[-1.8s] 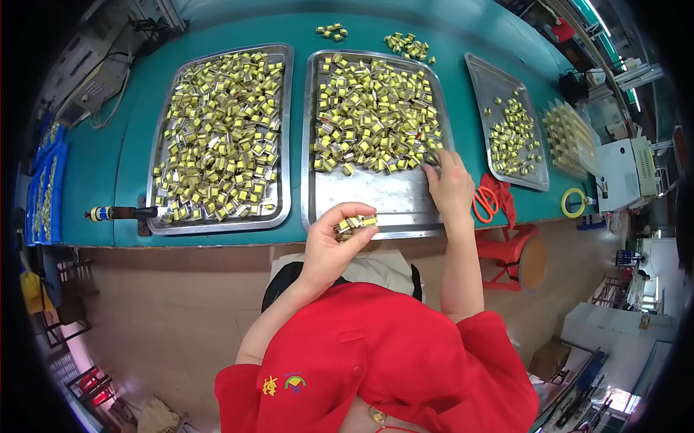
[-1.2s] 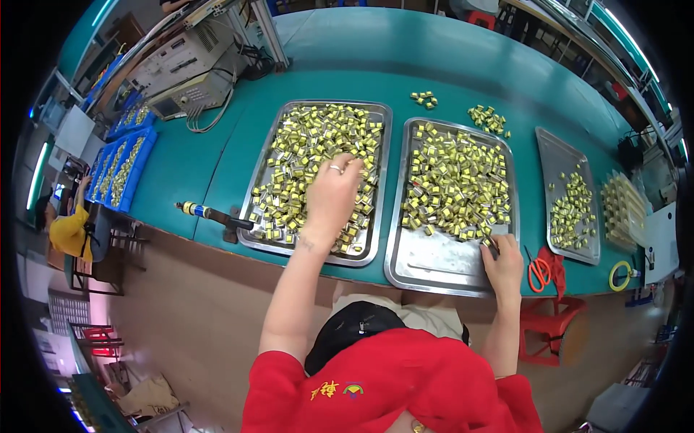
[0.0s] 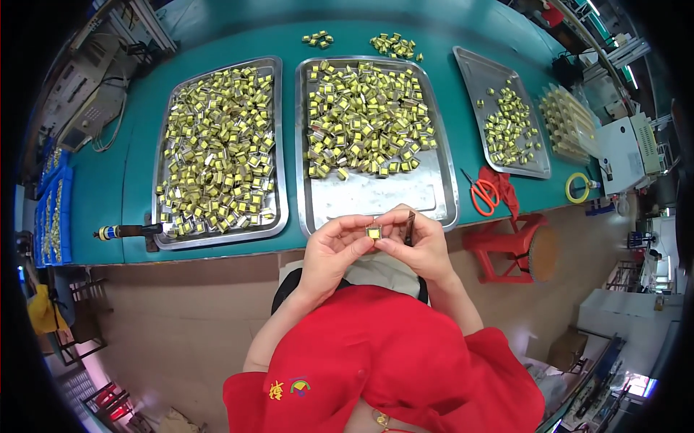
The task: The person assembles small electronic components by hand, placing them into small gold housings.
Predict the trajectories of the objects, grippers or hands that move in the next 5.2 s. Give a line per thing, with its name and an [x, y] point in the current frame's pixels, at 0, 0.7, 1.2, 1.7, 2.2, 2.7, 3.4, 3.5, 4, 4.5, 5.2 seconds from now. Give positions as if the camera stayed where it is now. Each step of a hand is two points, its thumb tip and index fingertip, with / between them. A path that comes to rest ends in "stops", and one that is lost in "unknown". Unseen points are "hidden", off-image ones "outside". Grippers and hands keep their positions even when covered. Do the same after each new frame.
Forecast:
slim metal hand tool: [410, 227] [419, 197] [416, 181] [416, 190] [400, 207] [376, 231] stops
small yellow component: [374, 233] [361, 228] [363, 227] [364, 230] [360, 227] [354, 233] [356, 233] [356, 233] [357, 234] [358, 238] [362, 240]
left hand: [367, 241]/[370, 220] [351, 225]/[366, 213] [355, 231]/[365, 210] [361, 242]/[367, 213] [352, 231]/[358, 211] [339, 229]/[358, 217] unknown
right hand: [379, 244]/[379, 224] [400, 206]/[402, 180] [407, 186]/[415, 171] [407, 203]/[412, 184] [408, 210]/[411, 206] [362, 247]/[398, 232] [362, 245]/[394, 233] [362, 245]/[394, 233] [362, 246]/[394, 234] [364, 252]/[400, 235] [367, 252]/[401, 239]

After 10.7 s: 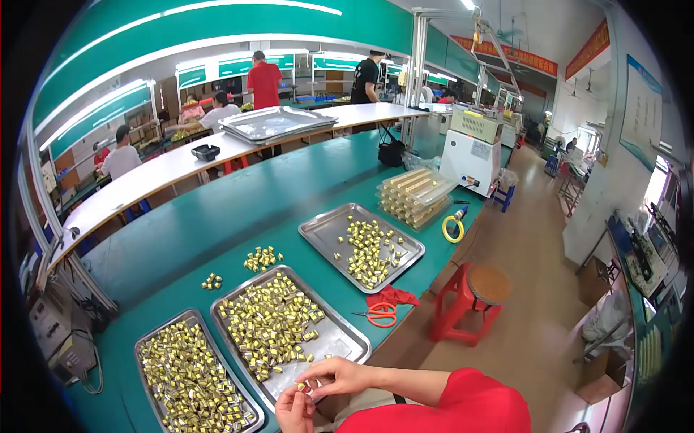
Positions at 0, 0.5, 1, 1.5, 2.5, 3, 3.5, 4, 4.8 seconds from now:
slim metal hand tool: hidden hidden [338, 373] [338, 385] [340, 366] [339, 377] [340, 380] [318, 356] [342, 357]
small yellow component: [301, 386] [308, 389] [314, 390] [313, 392] [298, 401] [301, 402] stops
small yellow component: [327, 356] [327, 356] [327, 356] [327, 356] [322, 376] [314, 395] [315, 392] [305, 395] [311, 396]
small yellow component: [309, 357] [309, 357] [309, 357] [309, 357] [309, 357] [309, 357] [309, 357] [310, 358] [318, 373]
left hand: [298, 391]/[302, 387] [308, 395]/[300, 387] [315, 400]/[303, 387] [309, 398]/[308, 387] [306, 397]/[303, 384] [305, 397]/[313, 387] [312, 397]/[312, 385] [308, 400]/[304, 385] [322, 402]/[310, 389]
right hand: [314, 394]/[300, 383] [314, 388]/[306, 380] [323, 393]/[311, 382] [320, 397]/[306, 384] [322, 384]/[307, 362] [324, 399]/[310, 382] [324, 398]/[312, 386] [316, 364]/[312, 350] [328, 378]/[318, 365]

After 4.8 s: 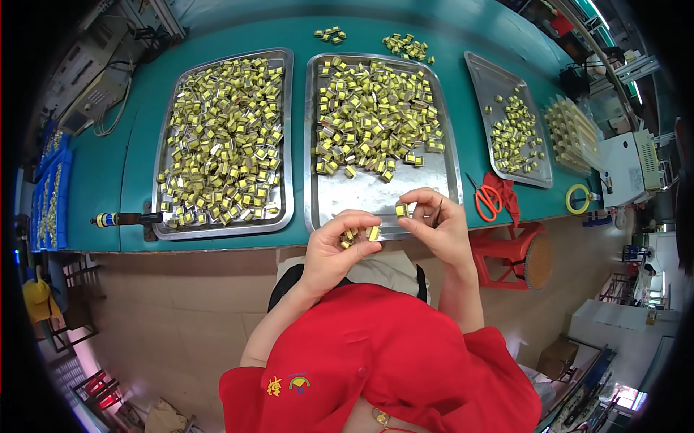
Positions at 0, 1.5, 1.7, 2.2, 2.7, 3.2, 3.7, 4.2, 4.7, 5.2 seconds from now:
slim metal hand tool: [437, 213] [429, 225] [423, 229] [420, 233] [400, 178] [426, 204] [423, 201] [418, 218] [412, 239] [434, 194]
small yellow component: [373, 233] [358, 229] [363, 225] [366, 232] [357, 223] hidden hidden hidden hidden hidden
small yellow component: [401, 210] [392, 224] [386, 222] [378, 230] [370, 221] [224, 135] hidden hidden hidden hidden
small yellow component: [387, 175] [387, 175] [387, 175] [387, 175] [389, 172] [411, 199] [408, 195] [383, 220] [386, 230] [368, 218]
left hand: [378, 247]/[378, 223] [373, 235]/[370, 217] [374, 230]/[375, 216] [379, 238]/[382, 220] [375, 234]/[374, 215] [234, 141]/[224, 132] [181, 130]/[171, 127] [374, 239]/[373, 207] [380, 245]/[379, 221] [357, 220]/[371, 207]
right hand: [402, 222]/[404, 200] [397, 234]/[389, 210] [385, 236]/[387, 211] [388, 239]/[388, 220] [381, 183]/[397, 176] [410, 204]/[418, 195] [410, 201]/[416, 189] [394, 223]/[383, 209] [397, 233]/[383, 222] [406, 194]/[418, 177]

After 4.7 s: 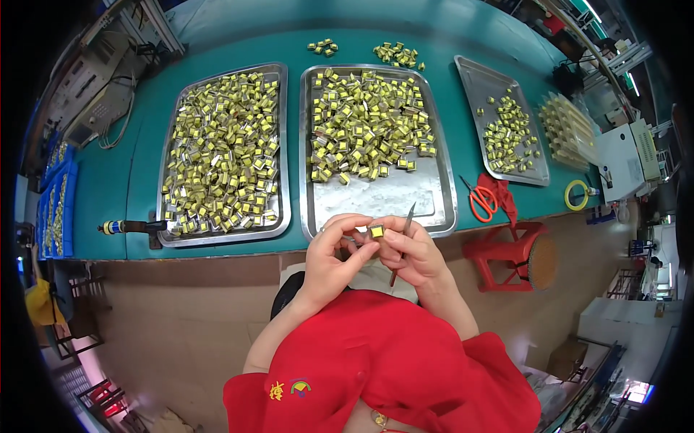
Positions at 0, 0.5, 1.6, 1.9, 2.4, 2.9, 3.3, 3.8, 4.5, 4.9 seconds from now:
slim metal hand tool: [403, 240] [425, 196] [416, 236] [418, 237] [405, 231] [416, 170] [419, 218] [419, 237] [412, 239] [416, 231]
small yellow component: [376, 232] [359, 221] hidden hidden hidden hidden hidden hidden hidden hidden
small yellow component: [406, 165] [406, 165] [373, 235] [376, 234] [368, 228] [361, 228] [350, 229] [351, 240] hidden hidden
small yellow component: hidden hidden [397, 162] [397, 162] [397, 162] [402, 169] [391, 213] [372, 237] [368, 234] [366, 229]
left hand: [372, 247]/[370, 223] [350, 224]/[363, 211] [364, 241]/[370, 225] [367, 239]/[373, 223] [363, 234]/[371, 213] [361, 240]/[367, 217] [362, 235]/[364, 214] [365, 243]/[372, 230] [359, 235]/[373, 222] [364, 240]/[371, 220]
right hand: [388, 235]/[375, 224] [397, 198]/[409, 181] [382, 246]/[383, 227] [383, 246]/[385, 228] [379, 235]/[375, 215] [402, 180]/[414, 169] [391, 221]/[400, 204] [383, 247]/[382, 227] [375, 248]/[374, 223] [387, 234]/[385, 213]

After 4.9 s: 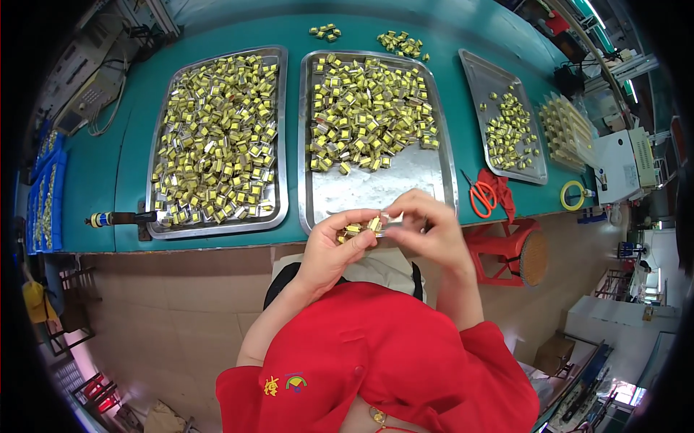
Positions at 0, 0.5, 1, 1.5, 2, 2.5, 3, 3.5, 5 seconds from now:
slim metal hand tool: [424, 227] [418, 202] [413, 182] [416, 223] [415, 224] [415, 182] [421, 223] [429, 186] [432, 207]
small yellow component: [374, 224] [357, 219] [342, 225] [351, 230] [343, 229] hidden hidden hidden hidden
small yellow component: hidden hidden [405, 185] [388, 226] [372, 224] [359, 219] [352, 226] hidden hidden
small yellow component: hidden hidden [398, 174] [398, 174] [398, 174] [402, 175] [390, 220] [369, 219] hidden
small yellow component: hidden hidden [412, 157] [412, 157] [412, 157] [412, 157] [412, 157] [412, 157] [399, 211]
left hand: [369, 234]/[377, 214] [345, 214]/[362, 204] [340, 202]/[352, 204] [383, 240]/[377, 211] [375, 236]/[369, 209] [345, 215]/[370, 206] [366, 236]/[370, 216] [364, 228]/[370, 210] [176, 153]/[166, 146]
right hand: [393, 229]/[393, 208] [440, 161]/[429, 143] [400, 194]/[408, 174] [399, 212]/[377, 219] [389, 215]/[373, 214] [400, 185]/[406, 170] [402, 209]/[381, 211] [402, 188]/[407, 173] [406, 215]/[396, 202]

